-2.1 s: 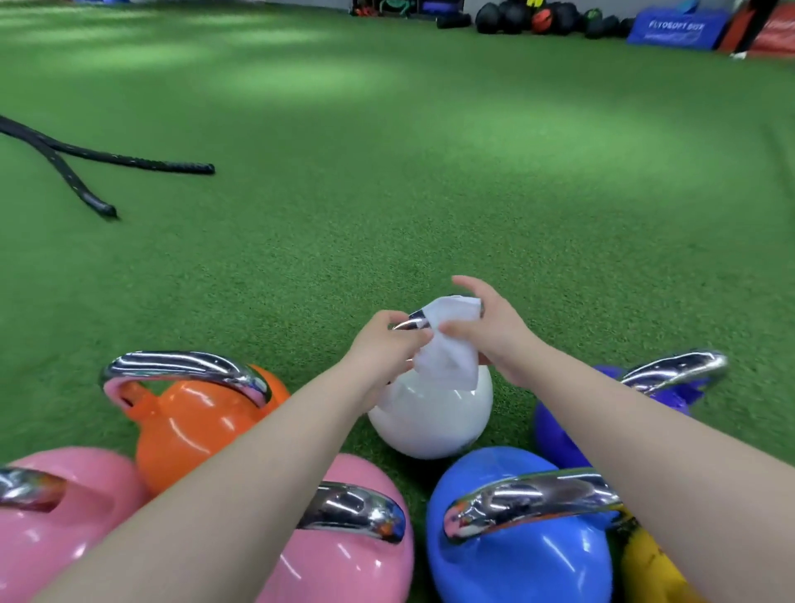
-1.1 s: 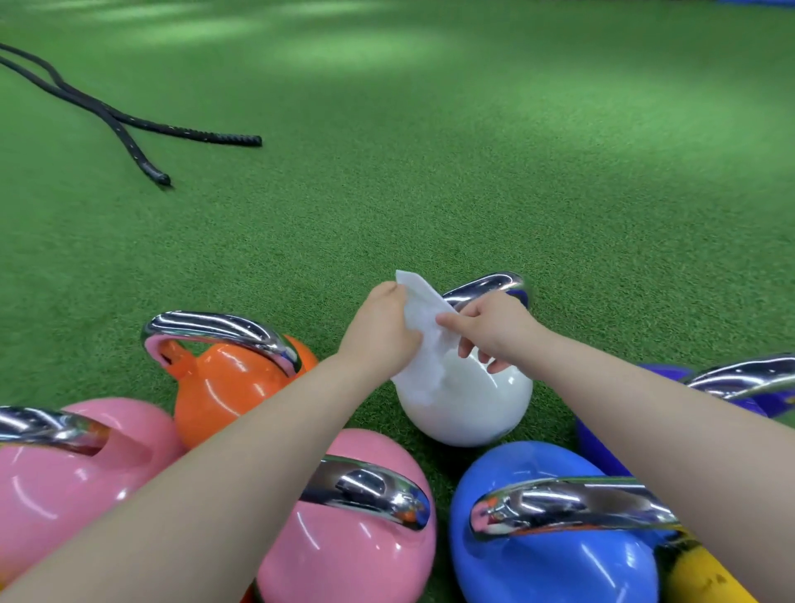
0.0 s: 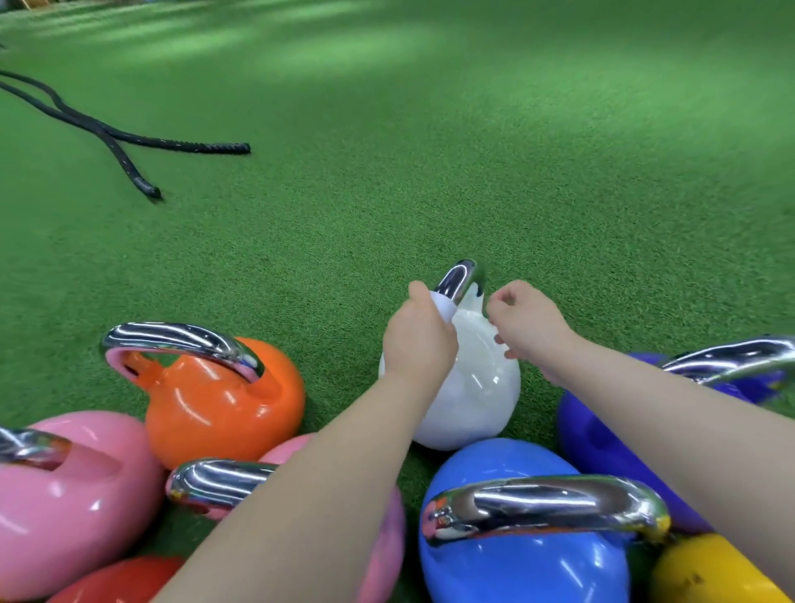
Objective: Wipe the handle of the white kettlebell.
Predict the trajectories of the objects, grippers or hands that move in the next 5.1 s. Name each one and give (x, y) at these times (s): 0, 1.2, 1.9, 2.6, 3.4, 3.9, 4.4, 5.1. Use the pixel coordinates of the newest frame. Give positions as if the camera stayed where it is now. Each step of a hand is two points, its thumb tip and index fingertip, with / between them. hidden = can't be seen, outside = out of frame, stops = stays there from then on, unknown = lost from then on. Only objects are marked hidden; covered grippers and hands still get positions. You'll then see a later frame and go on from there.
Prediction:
white wipe: (442, 306) (381, 340) (419, 296) (384, 345) (399, 300) (476, 290) (437, 295) (443, 286)
white kettlebell with chrome handle: (460, 375) (443, 367) (459, 367) (448, 371) (452, 370) (468, 372) (466, 371) (489, 377)
left hand: (439, 311)/(425, 299) (403, 321)/(383, 331) (428, 289)/(425, 292) (398, 326)/(378, 342) (403, 299)/(398, 306) (457, 288)/(462, 283) (422, 291)/(426, 291) (489, 318)/(528, 267)
right hand: (488, 298)/(486, 303) (456, 301)/(435, 264) (497, 294)/(469, 265) (458, 301)/(434, 269) (455, 306)/(437, 266) (495, 299)/(479, 268) (489, 333)/(486, 290) (526, 308)/(526, 265)

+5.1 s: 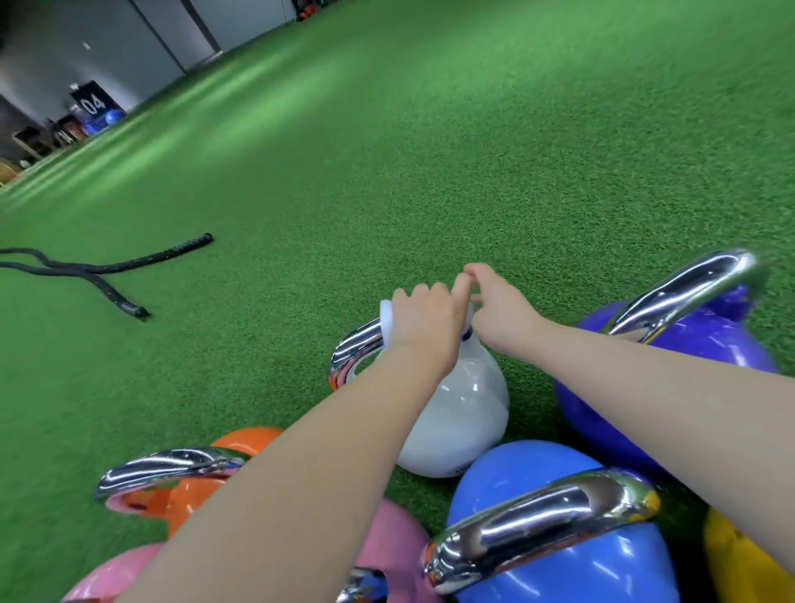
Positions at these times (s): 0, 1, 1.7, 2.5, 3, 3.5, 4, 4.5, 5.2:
white wipe: (388, 321) (361, 349) (435, 310) (377, 341) (458, 313) (464, 337) (460, 337) (453, 348) (462, 342)
white kettlebell with chrome handle: (452, 400) (416, 410) (412, 413) (408, 415) (417, 403) (415, 405) (441, 406) (416, 403) (416, 403)
left hand: (443, 334)/(460, 271) (333, 293)/(352, 298) (367, 349)/(364, 337) (377, 351)/(364, 338) (380, 343)/(361, 321) (377, 340)/(359, 319) (399, 351)/(405, 319) (482, 367)/(487, 364) (445, 347)/(456, 328)
right hand: (472, 312)/(461, 268) (366, 334)/(358, 327) (372, 329)/(365, 334) (383, 335)/(386, 333) (433, 349)/(423, 325) (436, 377)/(429, 331) (435, 397)/(447, 338) (476, 391)/(467, 356) (484, 380)/(459, 352)

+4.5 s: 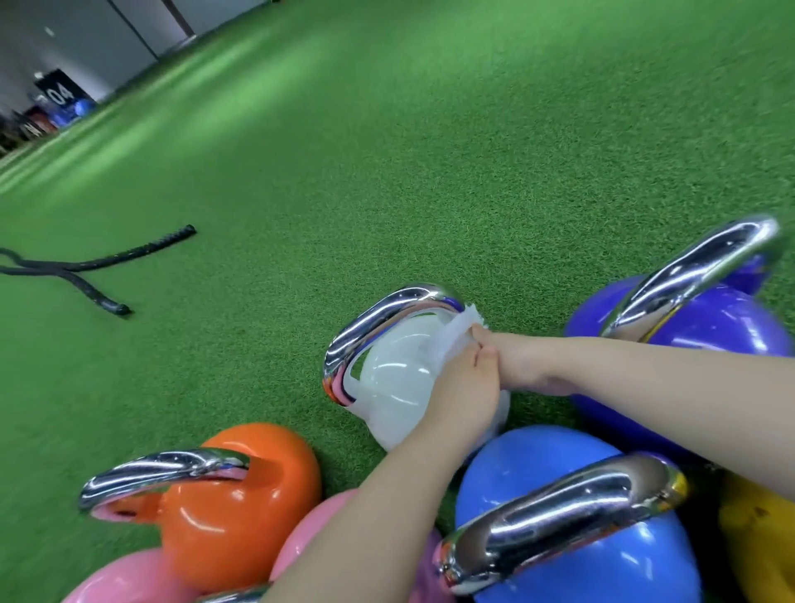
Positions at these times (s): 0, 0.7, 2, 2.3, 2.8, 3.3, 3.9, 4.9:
white wipe: (455, 333) (463, 326) (445, 323) (383, 353) (367, 386) (346, 401) (362, 406) (359, 393)
left hand: (487, 351)/(491, 348) (446, 333)/(457, 312) (432, 381)/(420, 344) (380, 401)/(361, 379) (344, 425)/(346, 379) (347, 421)/(356, 387) (356, 429)/(361, 419) (365, 394)/(363, 380)
right hand: (480, 377)/(468, 342) (488, 365)/(459, 337) (467, 377)/(464, 375) (415, 384)/(399, 356) (377, 358)/(383, 348) (344, 375)/(349, 367) (360, 402)/(363, 373) (363, 400)/(361, 374)

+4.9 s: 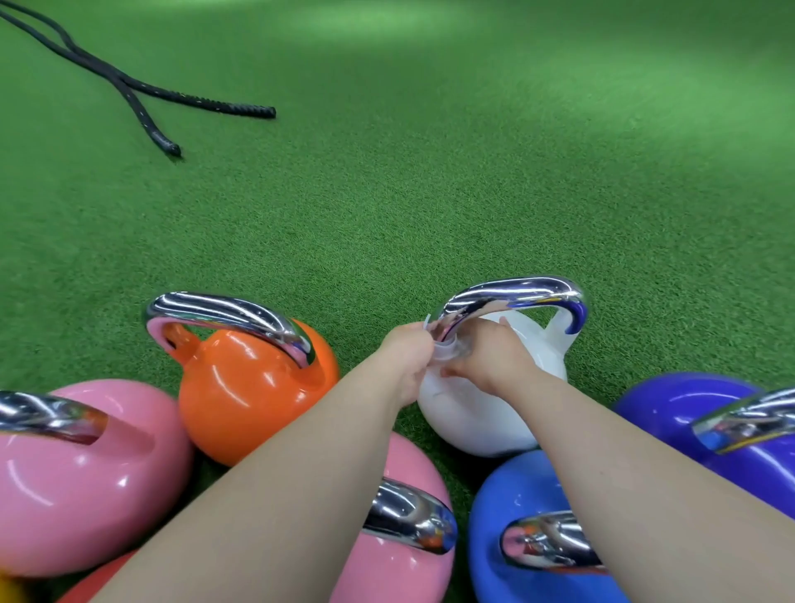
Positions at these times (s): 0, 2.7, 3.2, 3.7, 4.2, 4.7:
white wipe: (442, 348) (461, 320) (470, 303) (550, 287) (559, 285) (481, 310)
white kettlebell with chrome handle: (492, 379) (492, 379) (492, 379) (492, 379) (492, 379) (509, 376)
left hand: (451, 352)/(461, 338) (450, 310)/(470, 286) (470, 324)/(480, 309) (524, 295)/(524, 274) (567, 297)/(541, 289) (508, 295)/(494, 295)

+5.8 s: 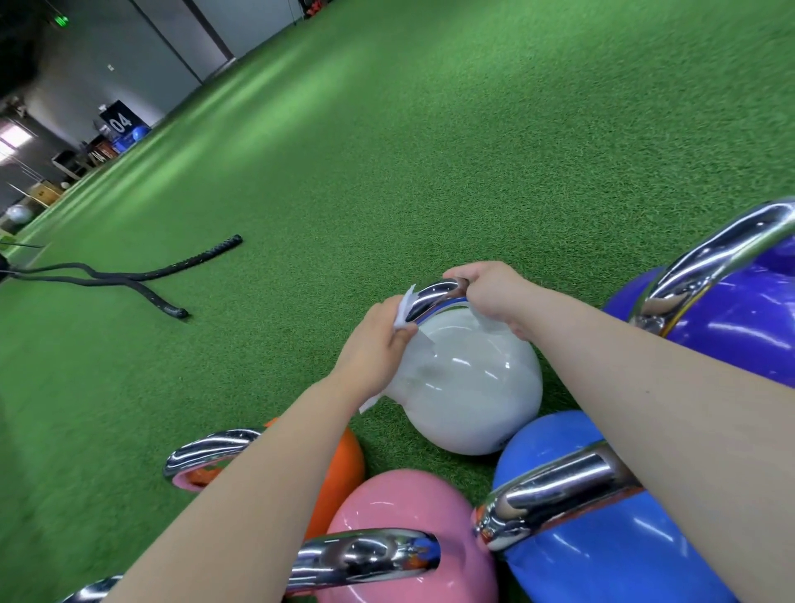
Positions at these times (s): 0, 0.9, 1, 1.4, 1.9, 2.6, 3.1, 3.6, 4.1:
white wipe: (404, 313) (437, 294) (433, 295) (388, 336) (380, 335) (389, 331) (383, 305) (397, 353) (430, 365)
white kettlebell with chrome handle: (466, 375) (470, 376) (468, 376) (437, 394) (434, 395) (444, 396) (449, 394) (432, 412) (400, 406)
left hand: (414, 318)/(422, 302) (414, 304)/(415, 294) (414, 301)/(415, 293) (393, 335)/(391, 330) (366, 356)/(387, 316) (391, 303)/(418, 312) (399, 323)/(357, 324) (447, 396)/(389, 343) (360, 412)/(355, 381)
right hand: (475, 292)/(441, 275) (483, 293)/(436, 292) (478, 293)/(436, 291) (464, 342)/(426, 369) (401, 306)/(378, 319) (435, 304)/(409, 305) (451, 291)/(432, 290) (364, 345)/(386, 347) (421, 377)/(432, 368)

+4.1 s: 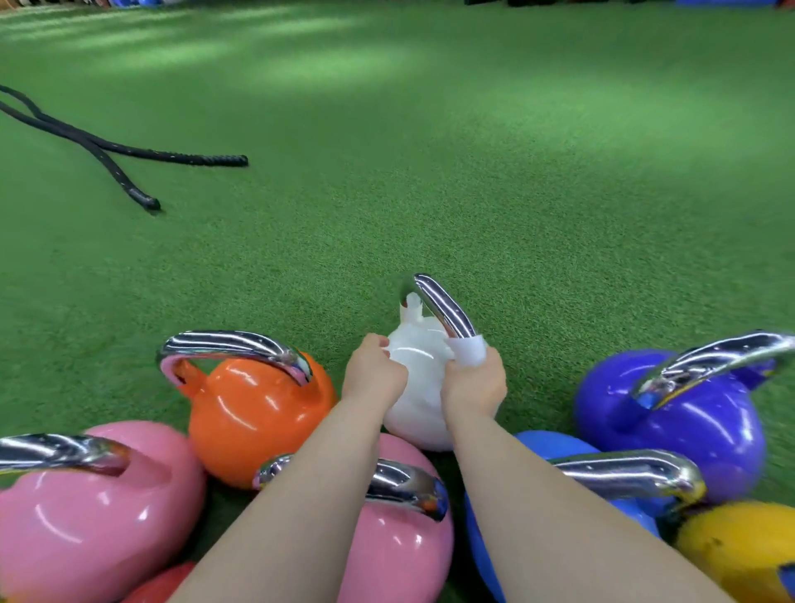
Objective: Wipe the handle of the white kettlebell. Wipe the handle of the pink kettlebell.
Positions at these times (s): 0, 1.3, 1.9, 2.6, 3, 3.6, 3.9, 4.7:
white wipe: (467, 351) (393, 457) (307, 463) (373, 461) (383, 465) (428, 477) (433, 505) (287, 467)
white kettlebell with chrome handle: (425, 375) (401, 391) stops
left hand: (386, 367)/(383, 339) (282, 486)/(296, 426) (272, 464)/(282, 429) (319, 499)/(333, 464) (317, 481)/(326, 462) (319, 479)/(313, 474) (319, 478)/(318, 467) (237, 423)/(286, 398)
right hand: (458, 357)/(466, 354) (345, 457)/(375, 430) (313, 478)/(326, 447) (381, 474)/(382, 461) (390, 463)/(386, 460) (408, 472)/(412, 472) (413, 495)/(409, 503) (318, 459)/(309, 433)

